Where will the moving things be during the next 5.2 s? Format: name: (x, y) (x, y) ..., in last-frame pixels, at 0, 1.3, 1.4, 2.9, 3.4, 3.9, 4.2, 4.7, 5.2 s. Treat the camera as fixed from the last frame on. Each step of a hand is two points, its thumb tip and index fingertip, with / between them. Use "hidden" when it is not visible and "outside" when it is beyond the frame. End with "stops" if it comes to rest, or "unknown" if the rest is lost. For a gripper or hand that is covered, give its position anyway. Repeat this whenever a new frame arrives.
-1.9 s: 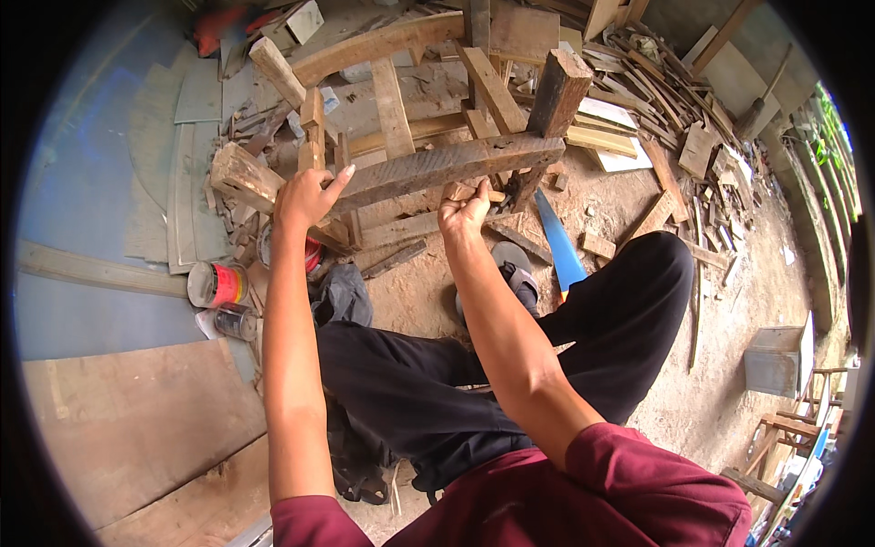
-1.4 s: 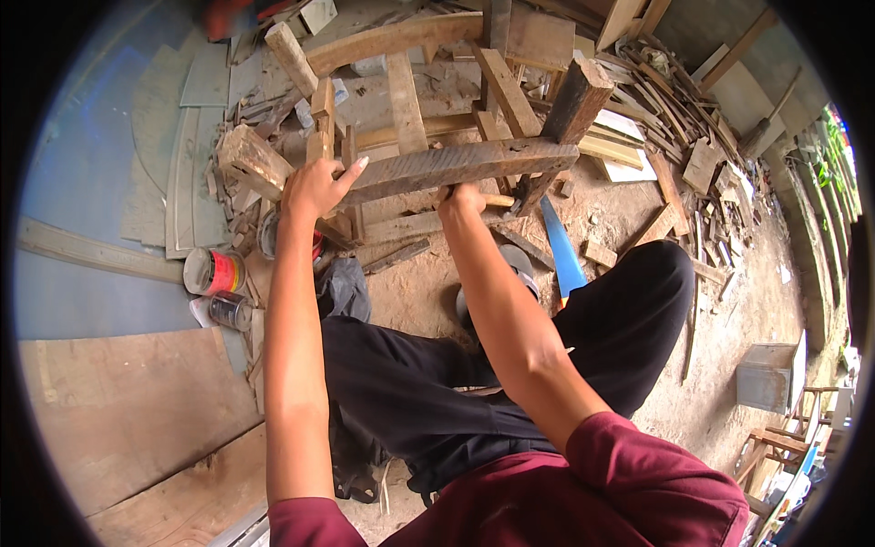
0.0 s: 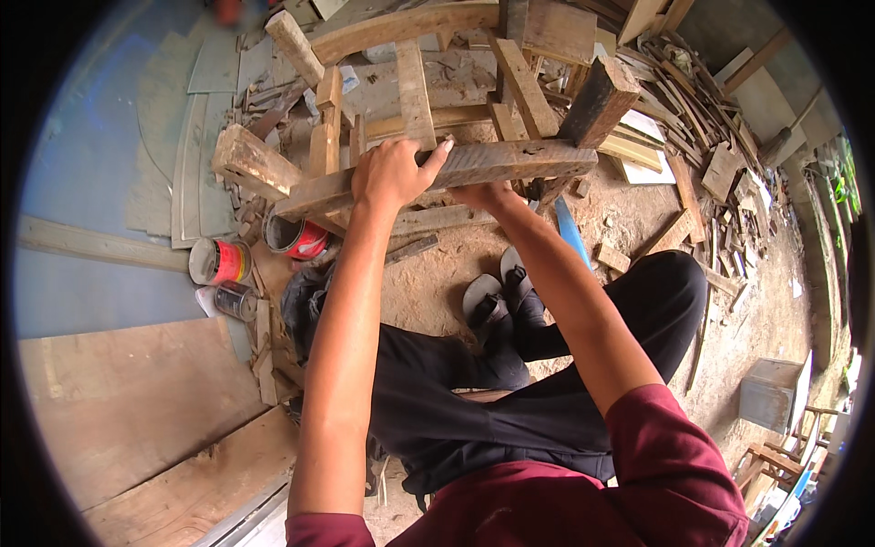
claw hammer with wooden handle: hidden (511, 212) (512, 210) (508, 225) (516, 253) (530, 285) (526, 343) (558, 340) (542, 324)
wooden chair frame: (424, 130) (428, 132) (428, 131) (431, 121) (438, 119) (438, 131) (434, 121) stops
left hand: (451, 148)/(423, 152) (428, 150)/(411, 158) (430, 150)/(412, 158) (464, 141)/(454, 151) (466, 145)/(456, 152) (462, 183)/(465, 170) (485, 273)/(494, 272) (492, 305)/(499, 302) (478, 288)/(477, 284)
right hand: (450, 173)/(445, 159) (459, 202)/(469, 181) (458, 202)/(469, 181) (454, 224)/(463, 226) (457, 296)/(467, 295) (492, 313)/(503, 312) (571, 297)/(580, 324) (598, 295)/(597, 323) (575, 291)/(558, 305)

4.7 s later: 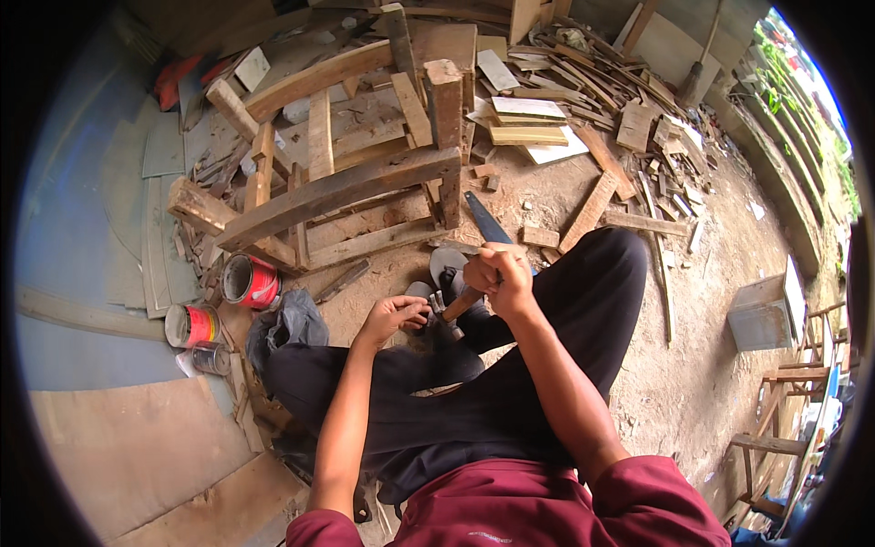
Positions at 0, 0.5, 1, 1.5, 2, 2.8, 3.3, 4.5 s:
claw hammer with wooden handle: (461, 304) (441, 292) (438, 275) (525, 244) (480, 258) (473, 264) (500, 255) (581, 285)
wooden chair frame: (339, 157) (339, 157) (339, 157) (327, 162) (324, 130) (332, 144) (330, 154) (360, 132)
left hand: (418, 303)/(428, 300) (402, 291)/(403, 289) (409, 232)/(396, 215) (377, 192)/(335, 172) (356, 97)/(319, 96) (372, 171)/(330, 159) (368, 185)/(339, 166) (449, 124)/(417, 94)
right hand: (484, 250)/(496, 278) (460, 253)/(453, 272) (451, 307)/(464, 305) (511, 243)/(519, 257) (466, 263)/(477, 277) (456, 264)/(466, 276) (484, 255)/(485, 268) (566, 284)/(561, 277)

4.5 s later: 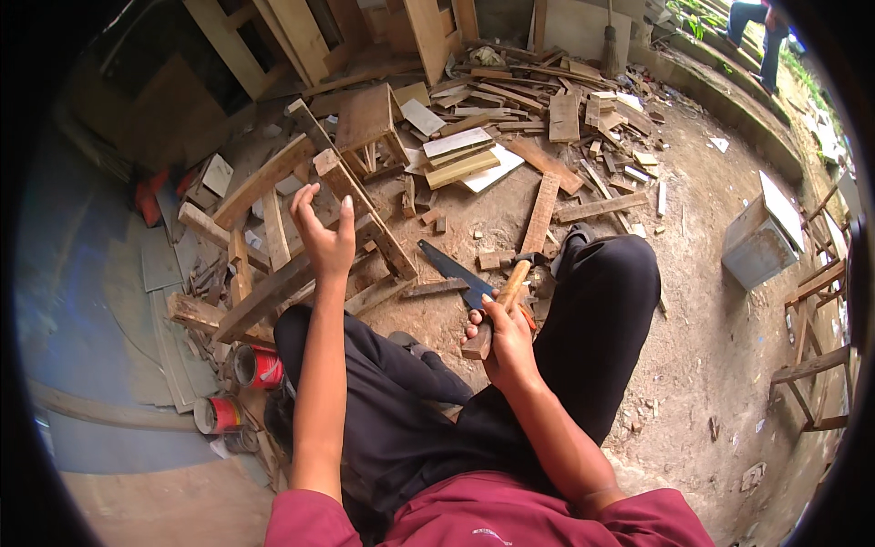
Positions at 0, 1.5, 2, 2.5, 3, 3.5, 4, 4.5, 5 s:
claw hammer with wooden handle: (507, 294) hidden (591, 165) (575, 178) (579, 177) (623, 188) (647, 274) (640, 280) (633, 286)
left hand: (347, 199)/(316, 184) (531, 143)/(525, 147) (556, 133)/(563, 139) (542, 127)/(548, 156) (516, 134)/(499, 138) (540, 162)/(524, 158) (552, 203)/(547, 190) (549, 232)/(529, 209) (549, 226)/(530, 212)
right hand: (487, 299)/(490, 293) (607, 180)/(613, 191) (608, 195)/(616, 186) (606, 206)/(606, 181) (549, 180)/(568, 174) (589, 191)/(605, 192) (627, 266)/(633, 265) (593, 251)/(595, 244) (584, 238)/(583, 233)

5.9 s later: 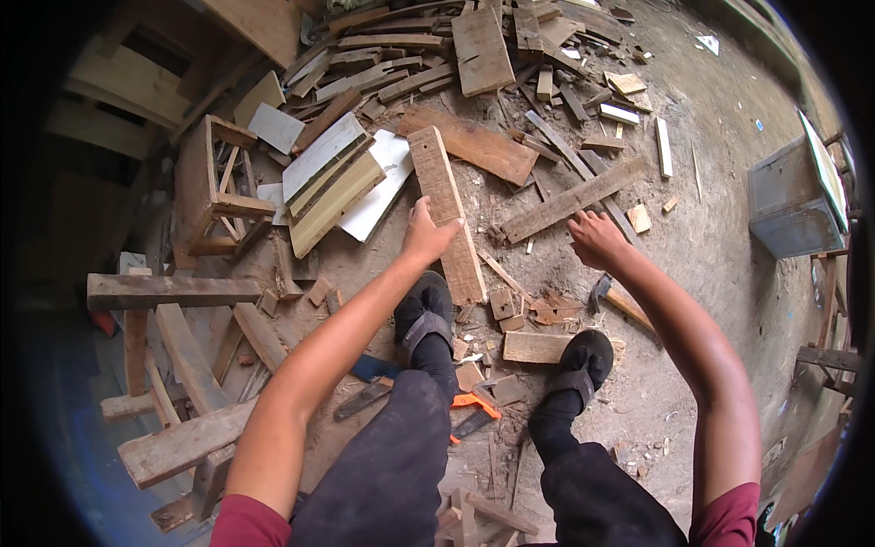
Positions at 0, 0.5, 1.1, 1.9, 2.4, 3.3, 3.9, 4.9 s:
stained plywood sheet: hidden (715, 388) (715, 388) (707, 398) (765, 395) hidden outside outside
left hand: (459, 220)/(428, 199) (440, 215)/(425, 192) (502, 266)/(507, 231) (524, 331)/(532, 303) (529, 306)/(532, 276) (413, 385)/(411, 304) (192, 417)/(209, 379) (180, 541)/(196, 523)
right hand: (576, 243)/(576, 229) (556, 219)/(548, 196) (603, 308)/(637, 286) (657, 423)/(688, 411) (768, 422)/(777, 414) (801, 301)/(796, 275) (681, 303)/(687, 314) (364, 471)/(350, 400)

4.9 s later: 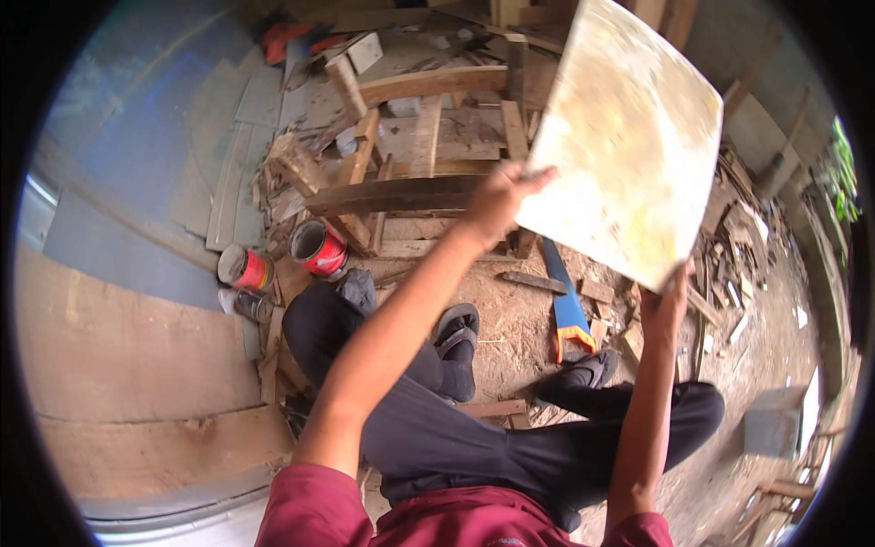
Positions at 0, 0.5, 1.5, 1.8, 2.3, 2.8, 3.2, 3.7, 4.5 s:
stained plywood sheet: (626, 144) (588, 343) (430, 210) (424, 205) (449, 240) (651, 307) (660, 304) (538, 227) (565, 240)
left hand: (552, 173)/(550, 189) (466, 260)/(463, 260) (354, 192)/(352, 198) (355, 194)/(352, 200) (384, 252)/(378, 242) (600, 272)/(607, 249) (548, 284)/(546, 275) (443, 241)/(442, 262) (441, 248)/(449, 238)
right hand: (680, 264)/(673, 247) (686, 389)/(673, 392) (494, 263)/(491, 272) (483, 248)/(483, 248) (504, 244)/(506, 240) (614, 302)/(611, 294) (642, 273)/(650, 254) (572, 313)/(582, 318) (661, 249)/(637, 243)

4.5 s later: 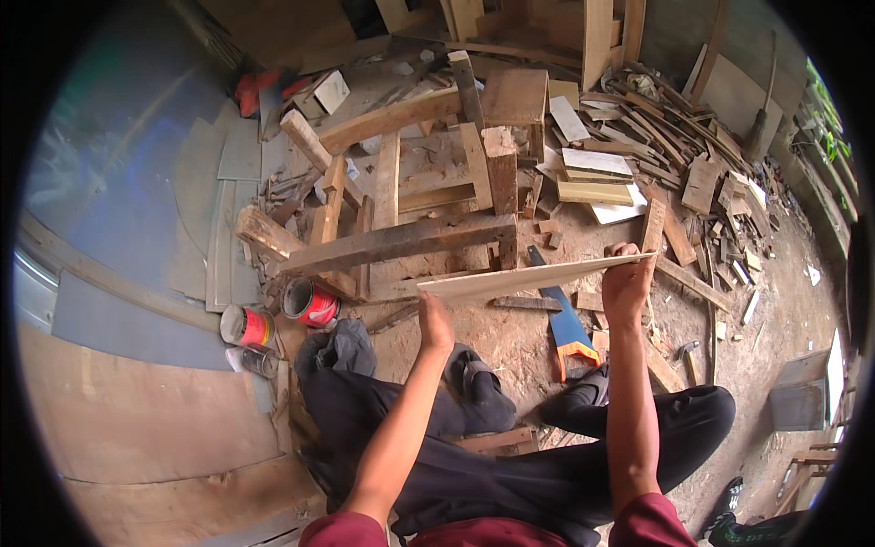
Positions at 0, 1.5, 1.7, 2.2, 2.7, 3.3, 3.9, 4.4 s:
stained plywood sheet: (526, 278) (473, 291) (476, 286) (475, 300) (359, 293) (357, 303) (360, 297) (362, 293)
short dark wood strip: (525, 302) (525, 302) (525, 302) (529, 303) (586, 273) (432, 203) (389, 211) (388, 197)
left hand: (422, 288)/(433, 273) (420, 307)/(411, 308) (417, 305)/(412, 306) (406, 333)/(399, 329) (267, 380)/(281, 364) (309, 379)/(330, 360) (307, 371)/(319, 354) (311, 368)/(323, 350)
right hand: (653, 253)/(626, 250) (590, 326)/(594, 332) (563, 336)/(578, 320) (540, 319)/(548, 304) (592, 294)/(600, 289) (440, 223)/(438, 188) (408, 238)/(392, 201) (396, 238)/(379, 205)

